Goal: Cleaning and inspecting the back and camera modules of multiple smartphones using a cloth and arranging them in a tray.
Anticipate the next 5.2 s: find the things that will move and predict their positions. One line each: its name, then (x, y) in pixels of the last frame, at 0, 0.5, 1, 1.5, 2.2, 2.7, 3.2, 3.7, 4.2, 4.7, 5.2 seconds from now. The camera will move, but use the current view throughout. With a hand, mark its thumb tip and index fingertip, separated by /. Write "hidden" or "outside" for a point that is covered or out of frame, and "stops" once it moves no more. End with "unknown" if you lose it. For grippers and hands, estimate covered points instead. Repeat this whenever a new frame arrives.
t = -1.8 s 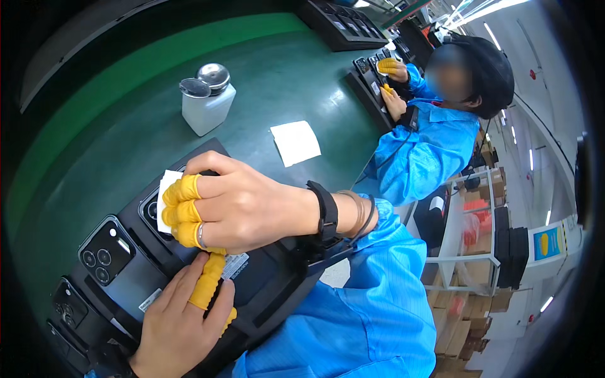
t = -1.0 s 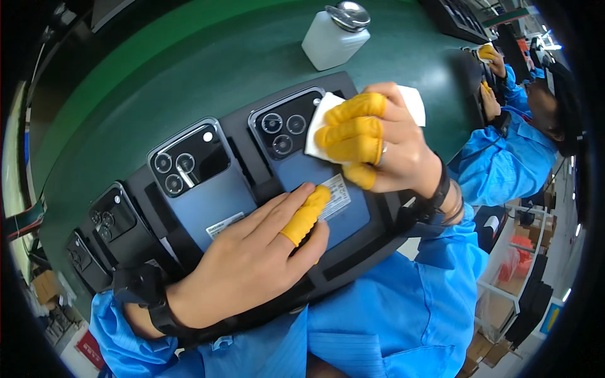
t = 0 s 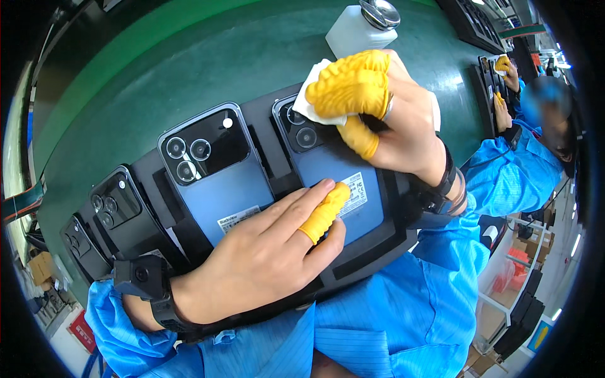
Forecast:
folded white cleaning cloth: (315, 93) (324, 112) (351, 79) (371, 90) (385, 55) (372, 80) (393, 89) (411, 103) (391, 85) (367, 78) (394, 131)
left hand: (316, 247)/(335, 225) (317, 242)/(336, 221) (316, 243)/(336, 221) (315, 241)/(337, 219) (341, 226)/(366, 197) (345, 228)/(373, 205) (341, 233)/(367, 206) (342, 233)/(371, 206) (343, 233)/(374, 208) (344, 233)/(375, 208) (348, 230)/(375, 205)
right hand: (344, 114)/(332, 103) (346, 154)/(343, 142) (371, 91)/(369, 77) (384, 95)/(377, 91) (400, 63)/(397, 45) (395, 109)/(392, 97) (413, 117)/(416, 99) (427, 109)/(425, 104) (408, 107)/(407, 96) (389, 106)/(388, 84) (411, 165)/(408, 147)

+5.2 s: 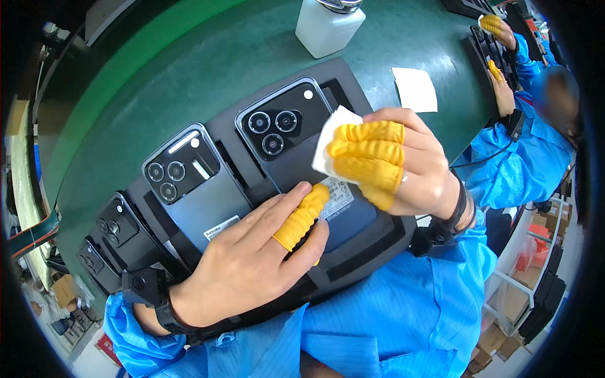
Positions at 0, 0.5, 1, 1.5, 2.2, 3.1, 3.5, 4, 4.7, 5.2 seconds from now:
folded white cleaning cloth: (333, 142) (395, 91) (390, 76) (397, 80) (251, 104) (340, 53) (337, 46) (232, 155) (357, 150) (306, 138)
left hand: (297, 249)/(320, 225) (270, 256)/(296, 239) (267, 257)/(295, 240) (270, 258)/(294, 236) (274, 260)/(296, 237) (276, 253)/(291, 232) (260, 269)/(264, 242) (277, 268)/(288, 250) (256, 266)/(258, 231) (252, 264)/(254, 226)
right hand: (362, 176)/(349, 160) (423, 105)/(416, 79) (415, 89)/(412, 62) (428, 89)/(421, 60) (293, 114)/(263, 111) (361, 67)/(347, 38) (352, 60)/(340, 32) (264, 175)/(252, 169) (393, 154)/(375, 123) (340, 154)/(337, 124)

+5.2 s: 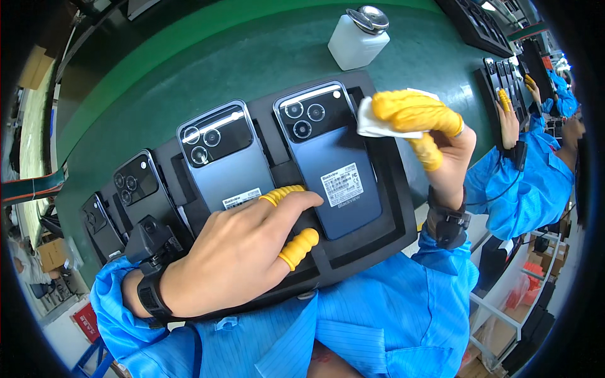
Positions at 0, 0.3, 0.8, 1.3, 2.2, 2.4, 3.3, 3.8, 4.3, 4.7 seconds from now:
folded white cleaning cloth: (378, 122) (317, 131) (392, 114) (306, 146) (318, 128) (341, 122) (374, 40) (383, 55) stops
blue smartphone: (328, 160) (328, 160) (328, 160) (328, 160) (328, 160) (328, 160) (336, 153) (345, 155) (340, 158) (340, 158)
left hand: (297, 242)/(310, 201) (299, 242)/(313, 203) (300, 247)/(312, 192) (298, 253)/(301, 196) (301, 252)/(305, 196) (302, 254)/(306, 194) (320, 185)/(315, 158) (315, 206)/(313, 164) (309, 208)/(312, 173) (313, 208)/(308, 162)
right hand: (405, 136)/(402, 115) (343, 160)/(325, 149) (402, 129)/(402, 115) (341, 161)/(334, 153) (347, 159)/(339, 144) (362, 147)/(361, 137) (391, 48)/(385, 31) (394, 62)/(387, 45) (389, 66)/(382, 48) (392, 64)/(383, 49)

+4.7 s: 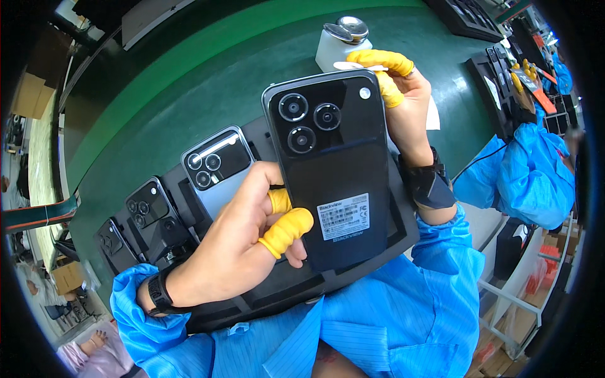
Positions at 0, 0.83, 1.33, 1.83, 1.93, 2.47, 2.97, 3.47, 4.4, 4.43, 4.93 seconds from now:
folded white cleaning cloth: (357, 67) (358, 65) (346, 67) (327, 88) (302, 114) (310, 107) (317, 112) (333, 112) (318, 103) (312, 102) (326, 135)
left hand: (305, 217)/(298, 177) (287, 219)/(287, 166) (323, 261)/(344, 223) (317, 261)/(332, 223) (316, 262)/(330, 225) (325, 263)/(337, 225) (336, 265)/(350, 227) (326, 261)/(340, 221) (323, 261)/(342, 221) (323, 260)/(341, 221) (325, 256)/(333, 221)
right hand: (370, 73)/(360, 59) (374, 66)/(369, 49) (357, 73)/(348, 55) (337, 91)/(328, 78) (326, 123)/(315, 115) (335, 126)/(323, 119) (340, 130)/(324, 124) (356, 112)/(339, 104) (344, 107)/(333, 91) (334, 119)/(323, 105) (355, 165)/(345, 156)

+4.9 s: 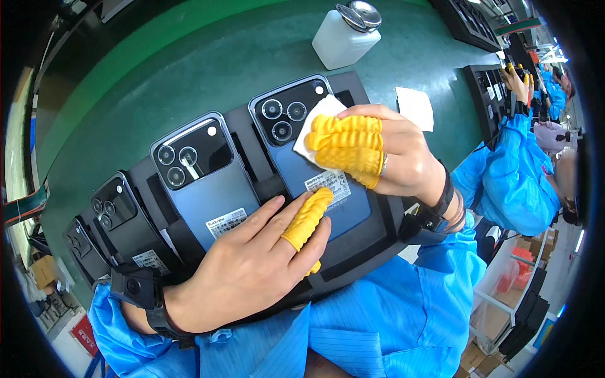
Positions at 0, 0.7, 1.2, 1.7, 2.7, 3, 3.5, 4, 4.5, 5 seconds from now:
folded white cleaning cloth: (317, 128) (353, 84) (343, 86) (329, 90) (352, 118) (339, 107) (348, 115) (411, 85) (284, 80) (206, 156)
right hand: (346, 163)/(337, 153) (367, 89)/(360, 78) (363, 97)/(351, 89) (352, 105)/(338, 88) (372, 137)/(367, 128) (365, 129)/(363, 111) (371, 133)/(367, 121) (415, 95)/(407, 70) (304, 92)/(288, 55) (236, 167)/(216, 161)

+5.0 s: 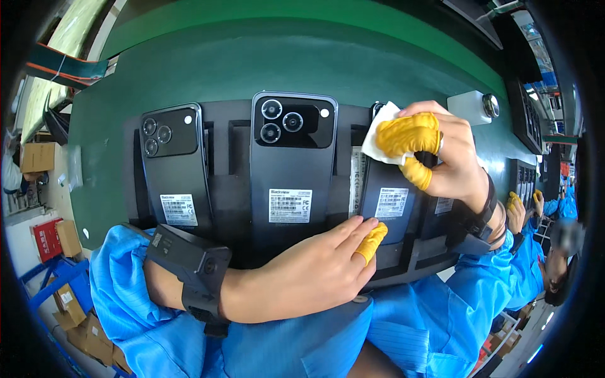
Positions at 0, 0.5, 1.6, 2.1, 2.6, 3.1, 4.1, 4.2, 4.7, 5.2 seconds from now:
folded white cleaning cloth: (383, 134) (379, 162) (489, 157) (454, 118) (210, 110) (238, 142) (161, 177) (172, 168) (513, 93) (488, 92)
left hand: (353, 275)/(362, 248) (349, 273)/(359, 249) (353, 274)/(365, 243) (294, 295)/(280, 261) (234, 265)/(213, 260) (243, 267)/(237, 242) (235, 265)/(228, 245) (232, 265)/(225, 245) (234, 261)/(210, 249) (197, 265)/(205, 241)
right hand: (400, 155)/(399, 144) (391, 180)/(393, 169) (497, 164)/(498, 157) (463, 131)/(464, 101) (229, 121)/(215, 104) (260, 150)/(235, 134) (184, 201)/(161, 178) (202, 205)/(156, 146) (521, 109)/(527, 83) (492, 99)/(495, 88)

